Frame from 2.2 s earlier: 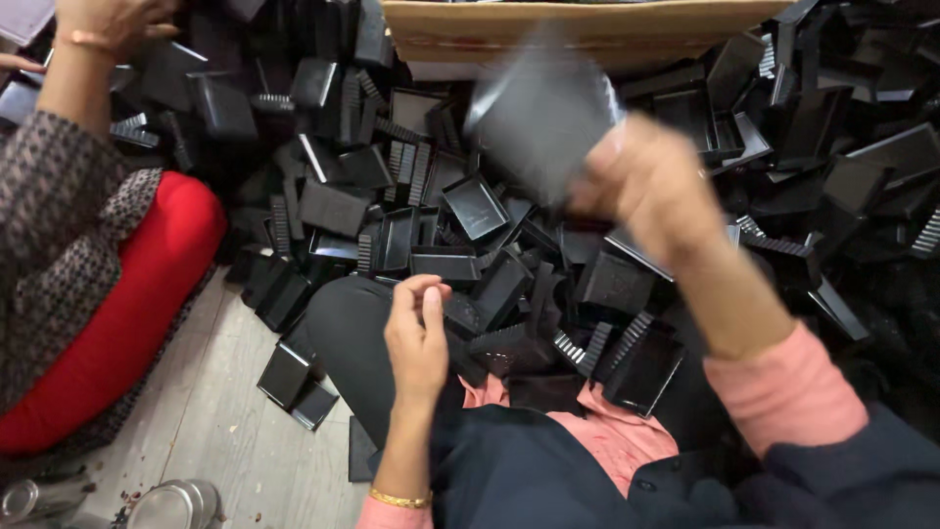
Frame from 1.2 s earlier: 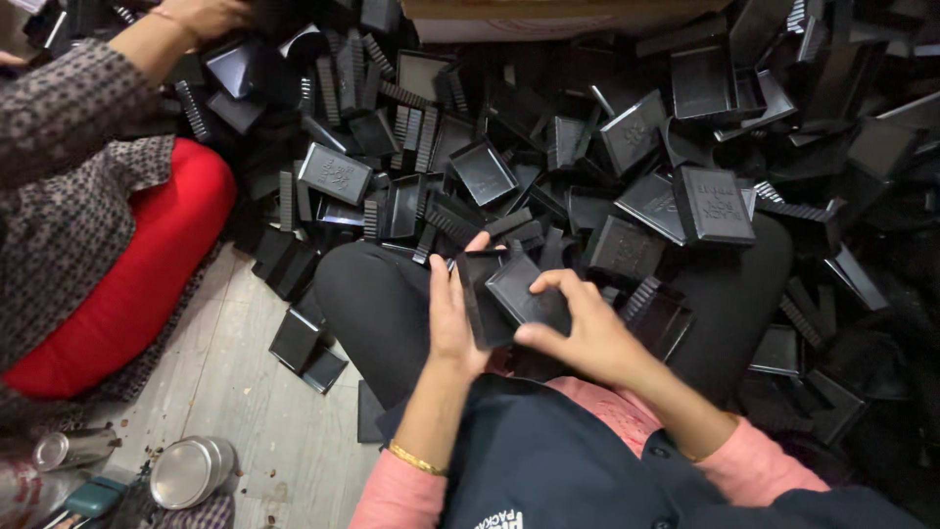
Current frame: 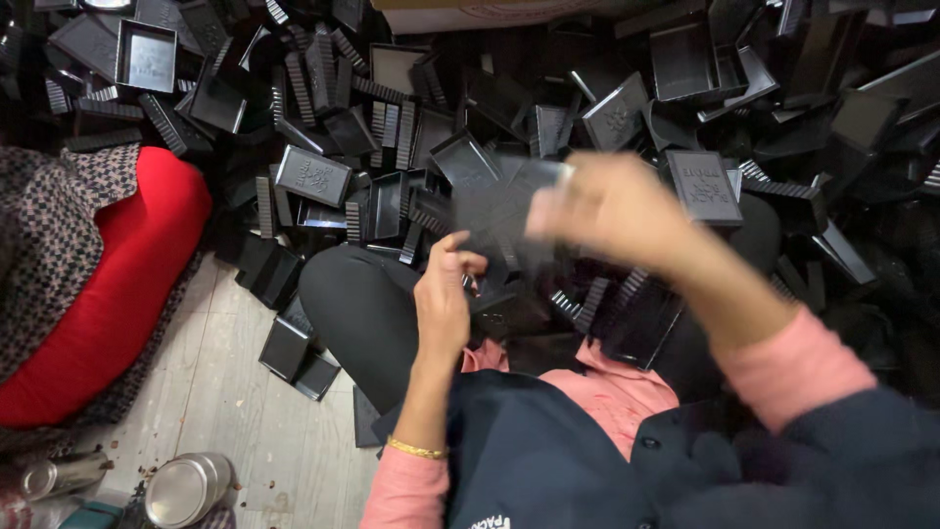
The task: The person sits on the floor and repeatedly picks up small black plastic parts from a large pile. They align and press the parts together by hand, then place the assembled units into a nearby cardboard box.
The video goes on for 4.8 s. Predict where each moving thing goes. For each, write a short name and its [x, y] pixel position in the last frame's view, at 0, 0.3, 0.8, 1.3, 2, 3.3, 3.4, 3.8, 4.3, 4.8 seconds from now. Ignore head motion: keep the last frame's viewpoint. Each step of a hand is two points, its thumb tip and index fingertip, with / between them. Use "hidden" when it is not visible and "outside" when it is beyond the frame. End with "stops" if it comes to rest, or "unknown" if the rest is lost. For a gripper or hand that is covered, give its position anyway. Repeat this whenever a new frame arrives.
black plastic tray: [507, 313] [520, 304] [494, 288] [519, 326] hidden hidden hidden hidden hidden hidden
black plastic lid: [702, 187] [637, 171] [571, 242] [526, 313] hidden hidden hidden hidden hidden hidden
black plastic tray: hidden hidden hidden hidden hidden [501, 294] [502, 295] [496, 315] hidden hidden
black plastic lid: hidden hidden hidden hidden hidden [522, 235] [522, 235] [522, 235] [522, 235] [525, 258]
left hand: [459, 256]/[464, 243] [514, 308]/[509, 277] [439, 251]/[488, 226] [475, 253]/[505, 269] [522, 297]/[521, 292] [461, 260]/[499, 237] [460, 255]/[499, 237] [430, 255]/[460, 279] [525, 313]/[506, 279] [527, 331]/[525, 323]
right hand: [528, 222]/[543, 207] [611, 192]/[632, 159] [575, 294]/[589, 231] [541, 331]/[522, 305] [550, 146]/[539, 101] [527, 343]/[528, 287] [536, 333]/[528, 283] [532, 347]/[550, 315] [558, 234]/[542, 229] [554, 262]/[530, 247]

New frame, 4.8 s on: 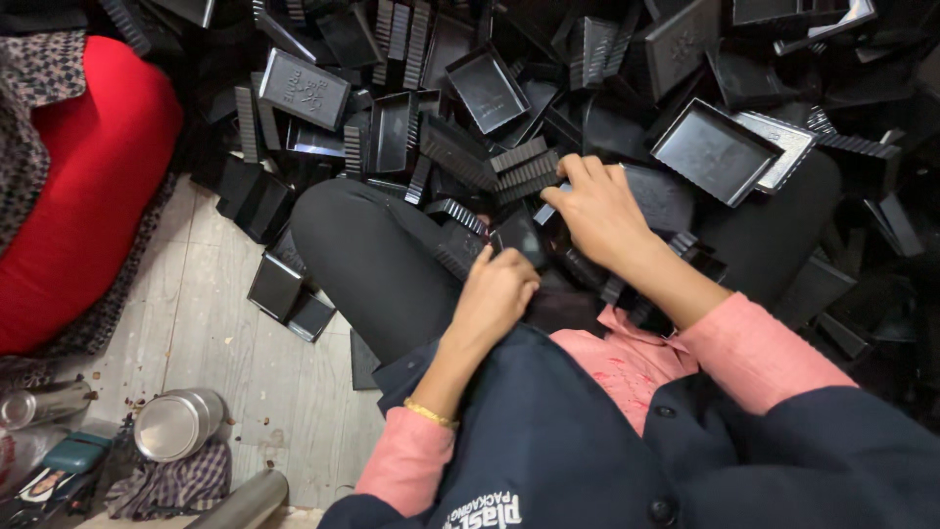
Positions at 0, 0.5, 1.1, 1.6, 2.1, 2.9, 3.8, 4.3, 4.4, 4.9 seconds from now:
black plastic tray: [517, 240] [484, 254] [513, 259] [531, 281] [513, 250] hidden hidden hidden hidden hidden
black plastic lid: [549, 210] [523, 252] [531, 255] [546, 274] [523, 239] hidden hidden hidden hidden hidden
black plastic tray: hidden hidden hidden hidden hidden [497, 252] [544, 253] [537, 284] [536, 287] hidden
black plastic lid: hidden hidden hidden hidden hidden [589, 217] [564, 243] [544, 267] [540, 270] hidden
left hand: [539, 285]/[538, 277] [439, 216]/[469, 186] [488, 234]/[517, 198] [498, 210]/[516, 217] [464, 216]/[483, 220] [486, 244]/[485, 232] [508, 219]/[538, 198] [493, 207]/[489, 235] [484, 214]/[487, 237] [490, 260]/[457, 230]
right hand: [574, 214]/[549, 196] [532, 310]/[552, 268] [530, 282]/[542, 230] [538, 271]/[523, 266] [551, 265]/[557, 243] [625, 225]/[622, 189] [564, 296]/[581, 235] [558, 315]/[559, 265] [548, 306]/[553, 269] [618, 102]/[622, 87]

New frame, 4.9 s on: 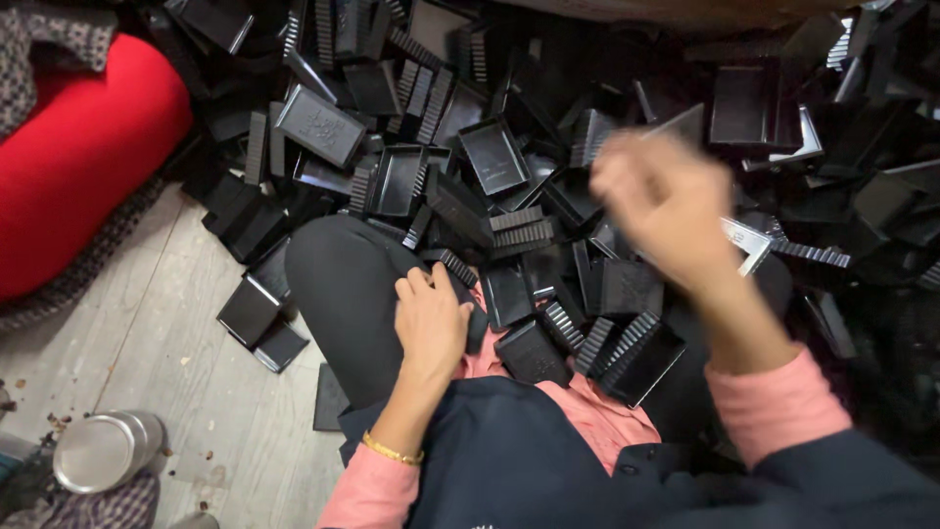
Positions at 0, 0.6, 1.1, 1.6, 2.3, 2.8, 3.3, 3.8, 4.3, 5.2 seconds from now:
black plastic tray: [464, 309] [494, 308] [519, 369] [496, 297] [515, 323] [515, 342] hidden hidden hidden hidden
black plastic lid: hidden [540, 328] [533, 366] [544, 344] [540, 314] [526, 325] hidden hidden hidden hidden
black plastic tray: hidden hidden hidden hidden hidden hidden [530, 237] [508, 224] [519, 314] [525, 323]
black plastic lid: [630, 287] [630, 287] [630, 287] [630, 287] [630, 287] [630, 287] [630, 287] [602, 233] [548, 296] [536, 298]
left hand: [468, 306]/[439, 272] [456, 257]/[503, 249] [550, 309]/[547, 283] [469, 264]/[492, 251] [486, 273]/[523, 262] [483, 262]/[478, 286] [528, 209]/[505, 203] [470, 248]/[486, 215] [491, 257]/[531, 247] [484, 236]/[500, 267]
right hand: [611, 177]/[614, 165] [605, 292]/[600, 300] [532, 329]/[527, 307] [575, 316]/[578, 290] [535, 356]/[560, 286] [527, 364]/[519, 329] [685, 96]/[668, 75] [597, 271]/[603, 226] [549, 362]/[560, 299] [533, 367]/[552, 317]

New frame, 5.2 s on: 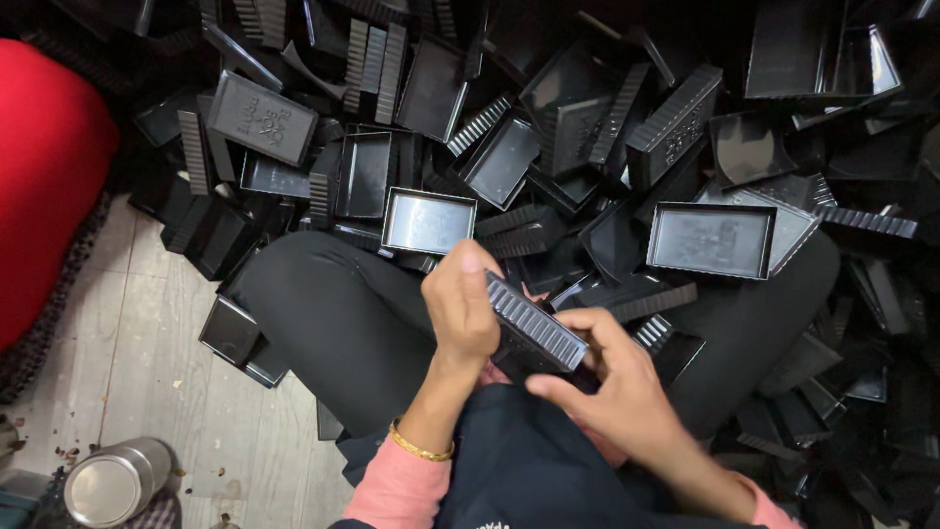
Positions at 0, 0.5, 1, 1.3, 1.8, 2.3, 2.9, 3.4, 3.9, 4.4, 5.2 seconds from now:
black plastic tray: [514, 232] [520, 231] [460, 286] [509, 317] [506, 312] [503, 339] hidden hidden hidden hidden hidden
black plastic lid: hidden hidden [603, 219] [539, 272] [521, 300] [512, 325] hidden hidden hidden hidden hidden
black plastic tray: hidden hidden hidden [479, 208] [479, 208] [479, 208] [465, 195] [378, 273] [482, 316] [489, 307] hidden
black plastic lid: hidden hidden hidden hidden hidden hidden hidden [487, 173] [513, 288] [506, 299] hidden
black plastic tray: [366, 175] [366, 175] [366, 175] [366, 175] [366, 175] [366, 175] [366, 175] [366, 175] [366, 175] [366, 175] [386, 163]
left hand: [470, 253]/[493, 277] [508, 245]/[498, 204] [410, 260]/[432, 223] [466, 273]/[509, 249] [455, 265]/[501, 235] [450, 254]/[489, 274] [516, 192]/[509, 180] [314, 261]/[348, 221] [441, 266]/[484, 246] [447, 270]/[488, 240] [426, 170]/[414, 180]
right hand: [538, 385]/[557, 325] [791, 99]/[760, 71] [647, 259]/[649, 241] [536, 338]/[565, 306] [539, 371]/[551, 298] [543, 362]/[519, 337] [590, 58]/[585, 63] [516, 192]/[468, 167] [498, 329]/[512, 228] [499, 341]/[512, 258] outside

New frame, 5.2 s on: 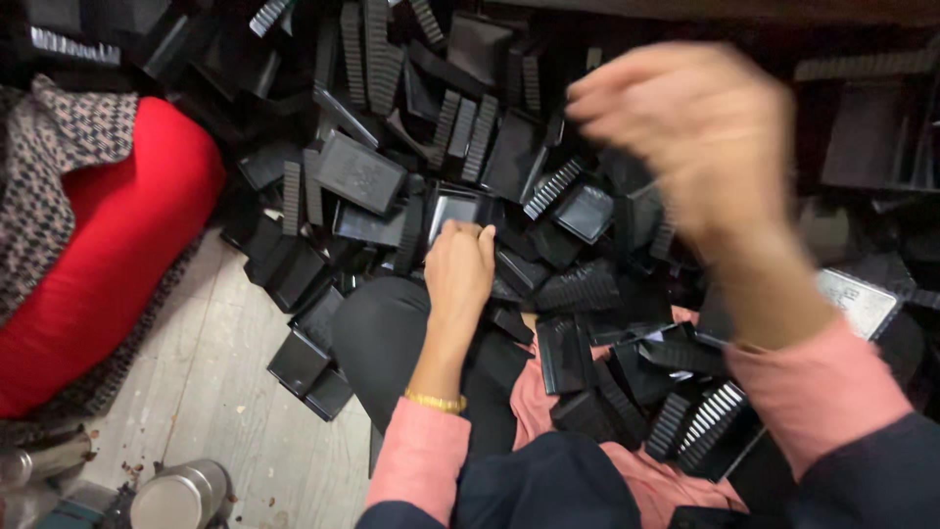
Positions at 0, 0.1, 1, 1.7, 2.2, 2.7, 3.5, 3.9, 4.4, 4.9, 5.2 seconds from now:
black plastic tray: [455, 217] [462, 211] [477, 310] [523, 326] [547, 343] [563, 329] hidden hidden hidden hidden hidden
black plastic lid: hidden hidden [536, 289] [546, 322] [557, 337] [573, 314] hidden hidden hidden hidden hidden
black plastic tray: hidden hidden hidden hidden hidden hidden [542, 326] [562, 358] [573, 368] [933, 56] hidden
black plastic lid: hidden hidden hidden hidden hidden hidden [701, 247] [594, 348] [584, 358] outside hidden
black plastic tray: hidden hidden hidden hidden hidden hidden hidden [671, 185] [671, 185] [671, 185] [641, 206]
left hand: [493, 226]/[479, 234] [485, 244]/[467, 237] [425, 288]/[471, 237] [501, 302]/[520, 261] [525, 310]/[551, 274] [514, 278]/[510, 277] [493, 296]/[499, 267] [516, 289]/[567, 268] [545, 287]/[579, 309] [625, 224]/[630, 224] [645, 249]/[638, 233]
right hand: [655, 102]/[643, 99] [489, 143]/[483, 115] [530, 354]/[518, 293] [540, 356]/[564, 268] [555, 383]/[557, 302] [589, 353]/[598, 317] [694, 267]/[702, 236] [596, 381]/[624, 307] [590, 387]/[573, 342] [924, 172]/[841, 147] [670, 66]/[740, 51]

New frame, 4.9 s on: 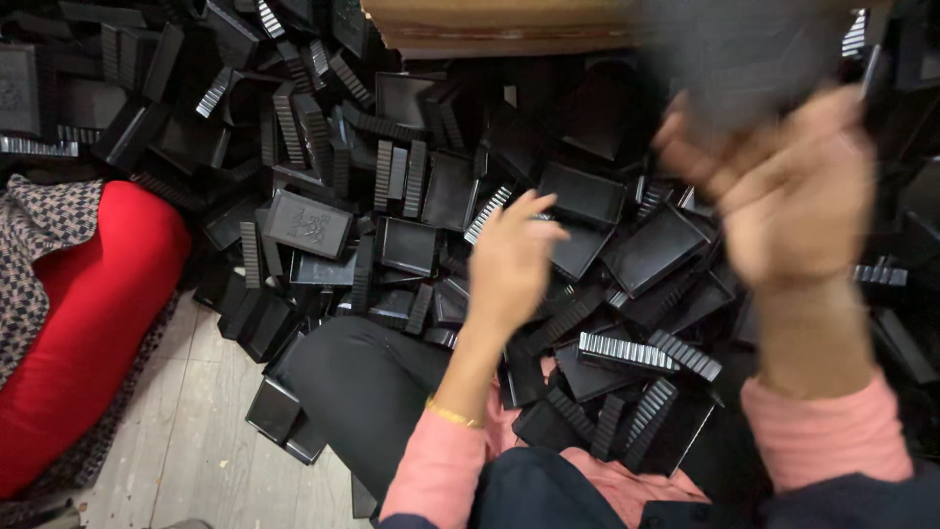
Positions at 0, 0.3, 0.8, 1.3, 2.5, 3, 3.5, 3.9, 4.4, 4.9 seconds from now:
black plastic tray: [582, 193] [567, 214] [468, 326] [510, 333] [656, 7] hidden hidden hidden hidden hidden
black plastic lid: hidden [612, 82] [577, 206] [529, 321] [662, 0] hidden hidden hidden hidden hidden
black plastic tray: [448, 190] [448, 190] [448, 190] [448, 190] [448, 190] [435, 221] [520, 336] [540, 356] [536, 339] [541, 359]
black plastic lid: hidden hidden hidden hidden hidden [505, 160] [637, 283] [559, 356] [557, 334] [550, 343]
left hand: [545, 233]/[556, 232] [581, 253]/[572, 239] [375, 283]/[431, 235] [457, 281]/[495, 260] [490, 230]/[464, 203] [448, 259]/[434, 243] [480, 318]/[494, 301] [497, 335]/[521, 295] [534, 372]/[528, 278] [504, 294]/[493, 313]
right hand: [750, 154]/[693, 141] [577, 87]/[640, 66] [567, 241]/[584, 167] [518, 355]/[531, 283] [637, 3]/[653, 38] [504, 209]/[484, 136] [609, 289]/[653, 226] [567, 408]/[588, 370] [559, 383]/[582, 316] [563, 385]/[570, 347]

